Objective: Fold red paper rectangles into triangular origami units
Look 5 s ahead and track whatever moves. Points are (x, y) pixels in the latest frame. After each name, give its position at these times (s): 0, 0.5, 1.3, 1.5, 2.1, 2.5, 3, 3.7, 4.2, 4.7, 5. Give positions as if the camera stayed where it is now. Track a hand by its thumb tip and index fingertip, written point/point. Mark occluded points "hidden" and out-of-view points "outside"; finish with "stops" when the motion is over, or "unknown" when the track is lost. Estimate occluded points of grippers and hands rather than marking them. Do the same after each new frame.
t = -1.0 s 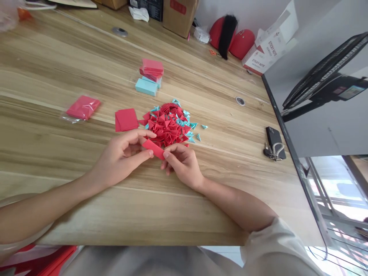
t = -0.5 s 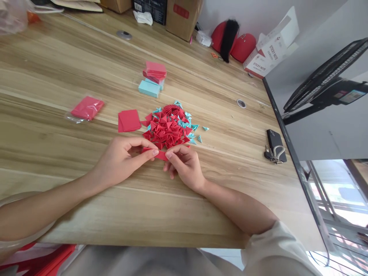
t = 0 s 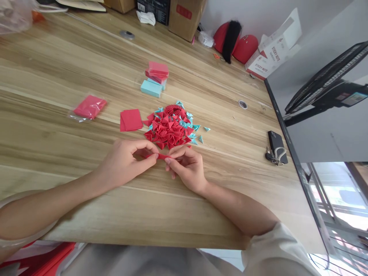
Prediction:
red paper rectangle: (160, 156) (159, 164) (163, 163) (162, 164) (163, 157) (166, 157) (165, 156) (161, 160) (164, 156) stops
right hand: (165, 161)/(170, 162) (160, 167)/(162, 159) (163, 165)/(162, 161) (161, 169)/(160, 162) (165, 162)/(168, 157) (165, 162)/(170, 157) (166, 162)/(170, 155) (163, 167)/(166, 165) (167, 161)/(174, 156) (164, 165)/(166, 156) (166, 162)/(164, 158)

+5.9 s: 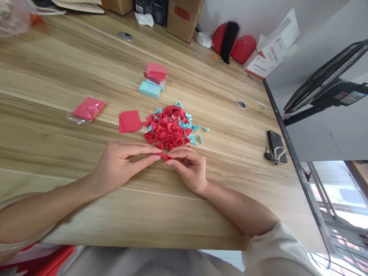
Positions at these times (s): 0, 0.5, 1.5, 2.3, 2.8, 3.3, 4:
red paper rectangle: (164, 156) (165, 158) (165, 159) (164, 159) (163, 162) (160, 161) (160, 166)
left hand: (158, 156)/(162, 154) (160, 157)/(165, 158) (159, 159)/(161, 162) (158, 160)/(157, 164) (157, 161)/(158, 166) (160, 157)/(159, 166) (162, 162)/(160, 171)

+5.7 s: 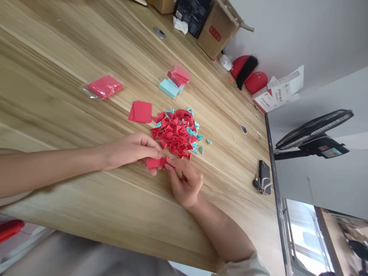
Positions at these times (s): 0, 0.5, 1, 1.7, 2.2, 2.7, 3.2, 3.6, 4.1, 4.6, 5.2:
red paper rectangle: (156, 163) (154, 160) (153, 161) (162, 165) (163, 162) (164, 165) (164, 156) (164, 157) (164, 155) (165, 154) (167, 156)
left hand: (165, 159)/(162, 168) (164, 156)/(159, 166) (165, 156)/(158, 167) (163, 160)/(159, 166) (163, 159)/(161, 165) (165, 167)/(159, 174) (167, 154)/(164, 157) (167, 158)/(166, 155) (166, 156)/(168, 146) (164, 160)/(165, 148) (167, 161)/(165, 154)
right hand: (168, 167)/(164, 164) (168, 168)/(158, 165) (166, 169)/(154, 163) (166, 164)/(162, 164) (165, 161)/(163, 167) (167, 161)/(165, 167) (166, 167)/(165, 162) (165, 169)/(158, 169) (164, 167)/(159, 168) (167, 162)/(166, 164) (169, 160)/(171, 164)

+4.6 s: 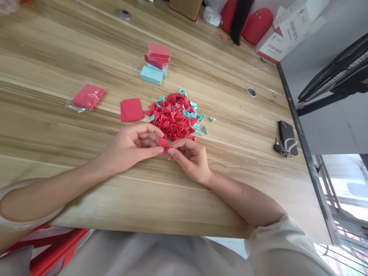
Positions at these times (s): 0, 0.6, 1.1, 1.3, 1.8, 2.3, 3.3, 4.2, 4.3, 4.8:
red paper rectangle: (164, 145) (166, 146) (167, 149) (165, 147) (164, 151) (164, 153) (163, 154) (165, 150) (166, 147) (167, 147)
left hand: (165, 151)/(163, 139) (167, 151)/(164, 145) (167, 151)/(167, 147) (168, 152)/(167, 145) (167, 154)/(165, 155) (169, 157)/(163, 159) (167, 159)/(165, 161) (168, 153)/(167, 159) stops
right hand: (168, 152)/(169, 154) (168, 149)/(173, 153) (168, 149)/(174, 151) (168, 148)/(173, 150) (167, 149)/(172, 152) (167, 151)/(171, 154) (165, 153)/(170, 156) (169, 146)/(170, 146) (168, 148)/(170, 150) (162, 157)/(168, 160)

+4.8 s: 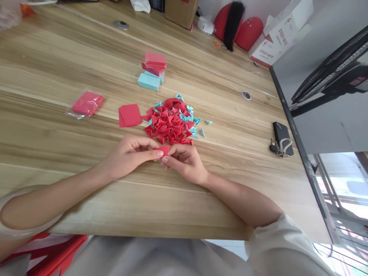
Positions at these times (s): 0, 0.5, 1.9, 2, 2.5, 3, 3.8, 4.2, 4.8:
red paper rectangle: (164, 151) (164, 155) (161, 150) (161, 151) (162, 150) (162, 146) (162, 156) stops
left hand: (165, 154)/(164, 160) (167, 158)/(165, 163) (163, 153)/(161, 158) (164, 155)/(160, 160) (161, 150)/(165, 139) (161, 148)/(158, 140) (162, 152)/(165, 153) stops
right hand: (159, 161)/(165, 163) (164, 153)/(168, 163) (162, 157)/(165, 157) (163, 154)/(166, 157) (165, 156)/(166, 156) (166, 156)/(164, 156) (168, 154)/(166, 157) (164, 154)/(165, 153) (162, 156)/(165, 156)

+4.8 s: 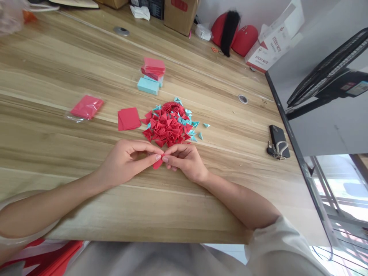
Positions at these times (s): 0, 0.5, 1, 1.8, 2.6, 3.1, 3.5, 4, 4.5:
red paper rectangle: (159, 162) (159, 161) (159, 162) (160, 160) (161, 152) (161, 152) (161, 152) (162, 148) (162, 151)
left hand: (162, 156)/(165, 158) (162, 155)/(164, 156) (161, 156)/(165, 158) (161, 156)/(164, 158) (161, 154)/(165, 149) (161, 157)/(165, 152) (161, 158)/(164, 154) (160, 154)/(161, 154) (159, 154)/(158, 152)
right hand: (160, 159)/(164, 159) (160, 161)/(163, 159) (162, 157)/(165, 160) (161, 158)/(170, 153) (161, 160)/(160, 158) (162, 157)/(167, 156) (162, 157)/(168, 157) (162, 154)/(164, 157) (164, 152)/(168, 158)

